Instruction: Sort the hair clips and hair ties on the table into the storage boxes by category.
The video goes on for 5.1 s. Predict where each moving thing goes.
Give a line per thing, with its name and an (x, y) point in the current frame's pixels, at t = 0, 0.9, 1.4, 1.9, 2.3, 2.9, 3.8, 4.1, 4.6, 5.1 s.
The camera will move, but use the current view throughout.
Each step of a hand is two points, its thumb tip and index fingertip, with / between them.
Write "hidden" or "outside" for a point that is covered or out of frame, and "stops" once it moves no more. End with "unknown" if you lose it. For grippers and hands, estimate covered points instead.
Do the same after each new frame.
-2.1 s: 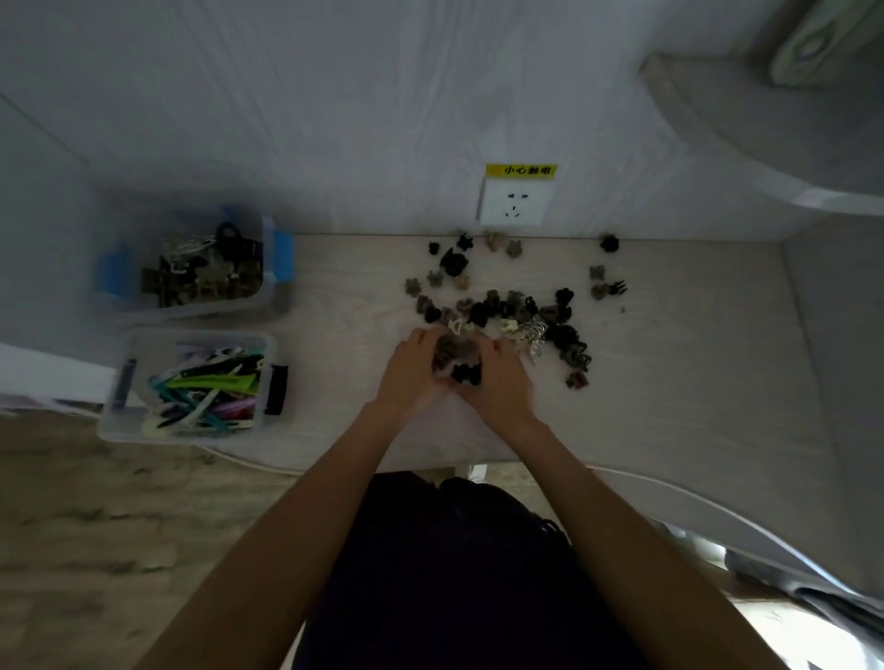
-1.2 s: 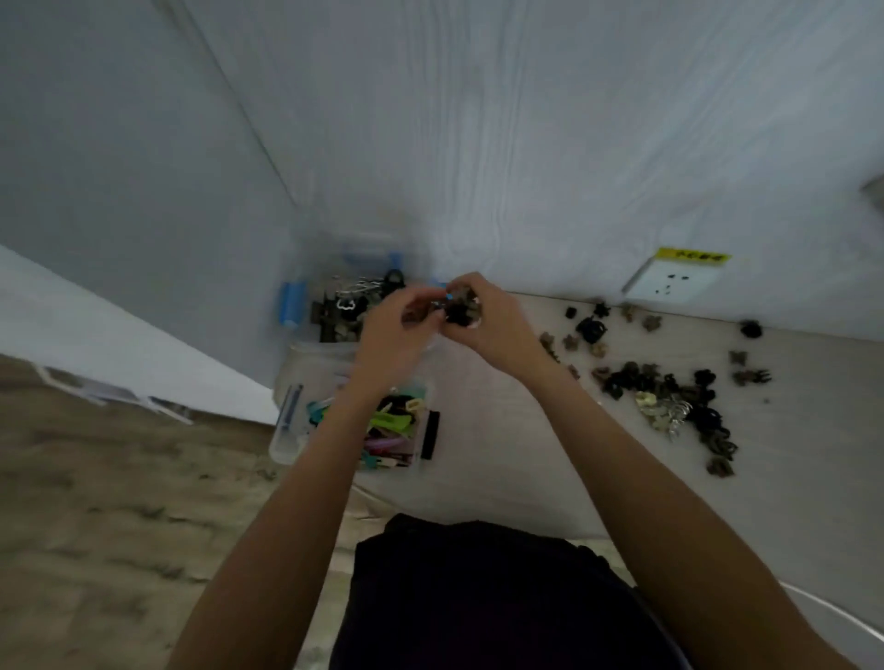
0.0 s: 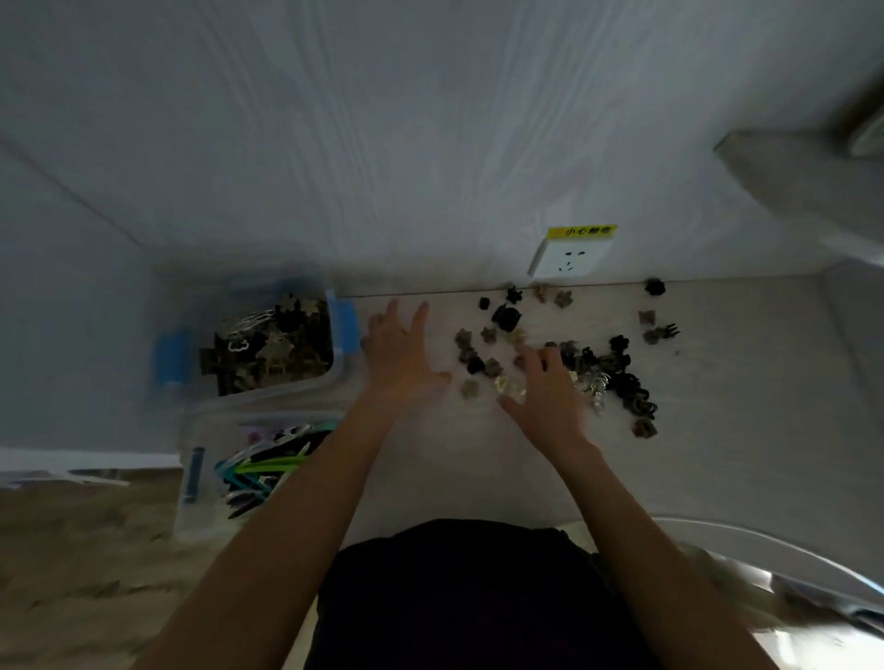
bunch of brown and black hair clips: (477, 358) (477, 375) (455, 357) (275, 326) (231, 347) hidden hidden hidden hidden hidden
bunch of black and tan hair clips: (511, 314) (511, 314) (511, 314) (511, 314) (511, 314) (511, 314) (515, 349) (500, 359) (479, 365) (401, 323)
left hand: (455, 376)/(422, 301) (480, 393)/(476, 364) (456, 376)/(453, 343) (282, 336)/(272, 308) (222, 368)/(203, 334) (446, 326)/(445, 290) (506, 367)/(509, 321) (500, 383)/(493, 341) (476, 382)/(474, 356) (413, 332)/(395, 303)
right hand: (500, 393)/(519, 346) (477, 387)/(488, 364) (461, 369)/(474, 347) (306, 327)/(307, 313) (254, 330)/(235, 302) (512, 355)/(506, 332) (527, 371)/(524, 326) (517, 381)/(518, 334) (490, 373)/(495, 350) (435, 340)/(446, 318)

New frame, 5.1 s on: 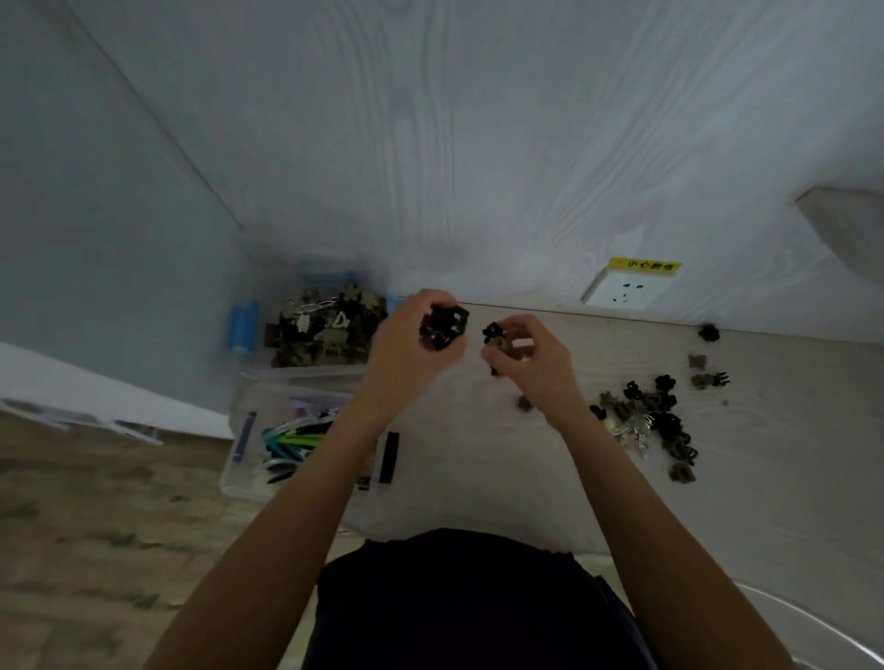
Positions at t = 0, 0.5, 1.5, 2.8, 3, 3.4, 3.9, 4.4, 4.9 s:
bunch of black and tan hair clips: (453, 327) (292, 323) hidden hidden hidden hidden hidden hidden hidden
bunch of dark claw clips: (668, 428) (668, 428) (668, 428) (596, 436) (578, 430) (579, 420) (444, 329) (327, 308) hidden
left hand: (466, 336)/(453, 306) (292, 348)/(284, 321) (519, 407)/(513, 353) (561, 434)/(567, 409) (566, 440)/(572, 408) (570, 428)/(569, 406) (437, 338)/(434, 323) (290, 337)/(290, 309) (429, 321)/(433, 305)
right hand: (483, 348)/(497, 328) (303, 313)/(306, 290) (583, 428)/(591, 399) (581, 457)/(607, 426) (564, 447)/(591, 421) (572, 429)/(590, 411) (449, 331)/(460, 314) (344, 292)/(346, 273) (479, 345)/(471, 328)

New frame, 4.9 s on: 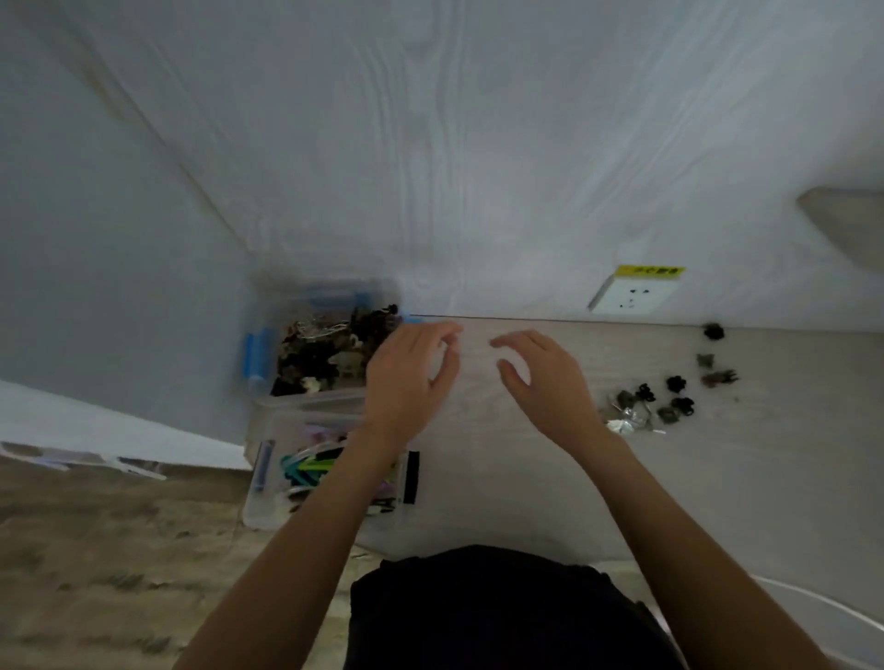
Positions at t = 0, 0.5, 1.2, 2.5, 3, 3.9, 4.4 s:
bunch of small flower hair clips: (675, 395) (675, 395) (658, 417) (635, 424) (644, 420) (617, 390) (353, 343)
silver metal hair clips: (626, 421) (626, 421) (644, 426) (619, 443) (617, 433) stops
left hand: (454, 339)/(457, 323) (624, 440)/(603, 372) (644, 447)/(629, 377) (646, 449)/(634, 400) (624, 441)/(625, 409) (584, 385)/(575, 377) (331, 350)/(325, 338)
right hand: (503, 360)/(493, 343) (719, 363)/(721, 338) (654, 461)/(670, 398) (634, 437)/(631, 407) (658, 433)/(654, 408) (648, 404)/(649, 391) (375, 338)/(367, 329)

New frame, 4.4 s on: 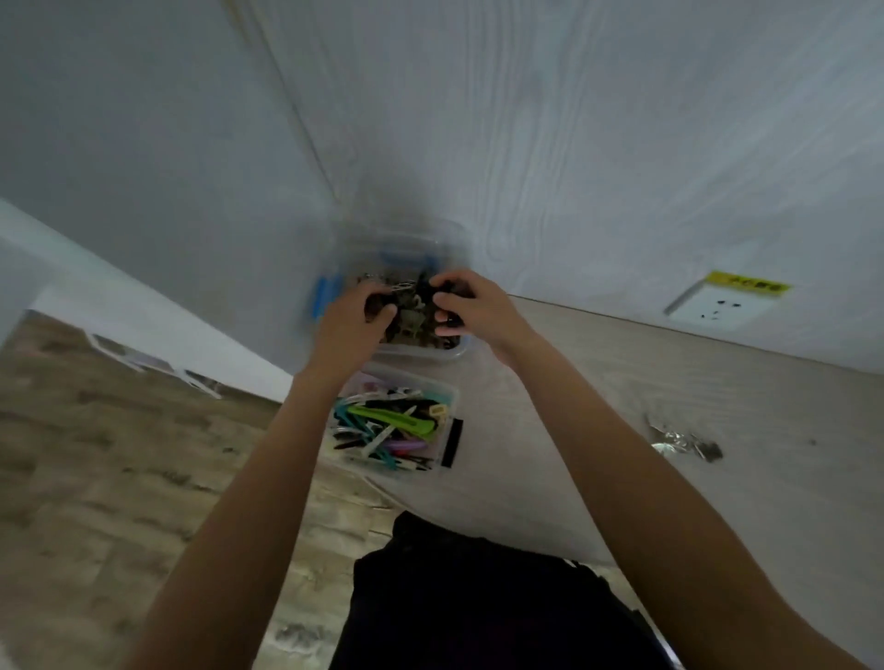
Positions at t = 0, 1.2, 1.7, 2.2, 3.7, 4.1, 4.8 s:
silver metal hair clips: (673, 441) (673, 441) (581, 419) (685, 457) hidden (357, 292) (357, 292)
clear lid with blue handle: (405, 251) (405, 251) (405, 251) (405, 251) (405, 251) (405, 251) (395, 228)
left hand: (392, 303)/(388, 291) (488, 356)/(488, 314) (477, 346)/(484, 314) (575, 414)/(592, 388) (357, 327)/(323, 276) stops
right hand: (437, 298)/(431, 288) (649, 453)/(655, 417) (574, 420)/(583, 391) (657, 460)/(687, 451) (354, 287)/(347, 273) (368, 270)/(348, 257) (436, 238)/(429, 208)

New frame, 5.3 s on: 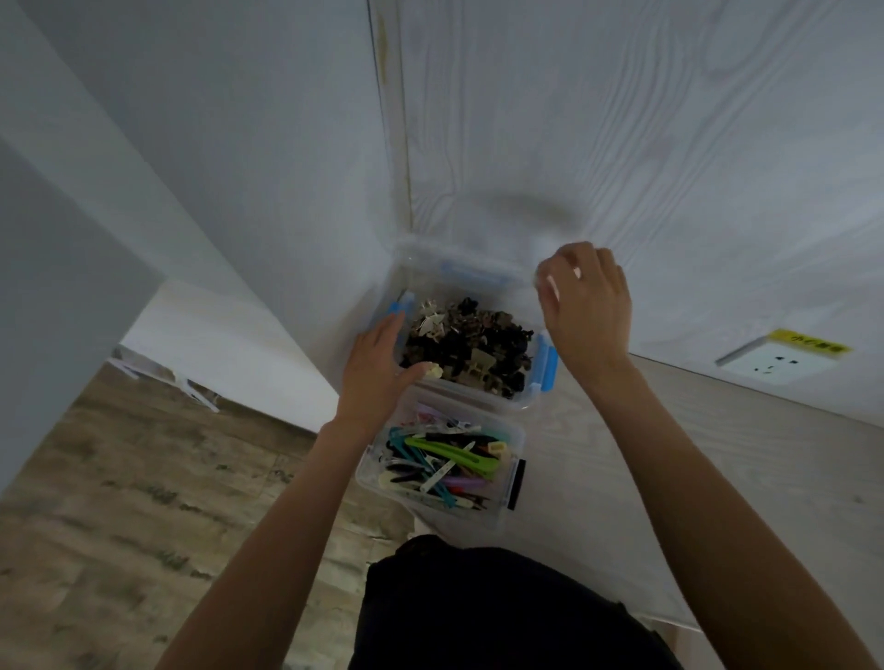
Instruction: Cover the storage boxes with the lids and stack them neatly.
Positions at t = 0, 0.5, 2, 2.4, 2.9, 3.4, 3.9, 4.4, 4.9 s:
clear lid with blue handle: (477, 260) (471, 329) (507, 323) (496, 324) stops
clear storage box with blue latches: (467, 347) (467, 347) (503, 340) (494, 353) stops
clear storage box with black latches: (442, 457) (442, 457) (442, 457) (442, 457) (442, 457) (442, 457) (442, 457) (442, 457) (491, 473)
clear lid with bear sticker: hidden hidden hidden hidden hidden (586, 492) (635, 490) (497, 465) (495, 462)
left hand: (432, 361)/(401, 308) (392, 361)/(389, 304) (446, 324)/(433, 297) (411, 357)/(411, 320) (353, 451)/(348, 430) (363, 467)/(365, 451) (412, 468)/(408, 442) (442, 473)/(425, 436) (441, 475)/(412, 447)
right hand: (555, 273)/(552, 278) (502, 395)/(538, 341) (567, 360)/(592, 336) (568, 381)/(581, 368) (534, 487)/(529, 447) (551, 543)/(585, 490) (598, 526)/(659, 459) (490, 530)/(487, 429) (550, 495)/(566, 472)

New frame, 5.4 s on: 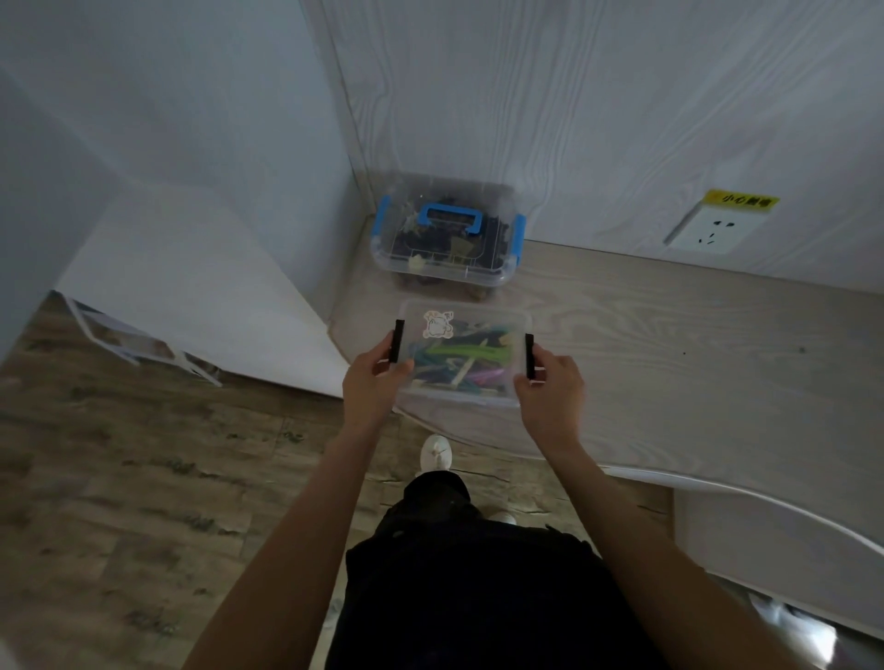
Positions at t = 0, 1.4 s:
clear storage box with black latches: (461, 361) (422, 198)
clear lid with bear sticker: (463, 348) (423, 180)
left hand: (411, 361)/(397, 331) (386, 221)/(374, 194)
right hand: (521, 374)/(530, 343) (486, 212)/(497, 205)

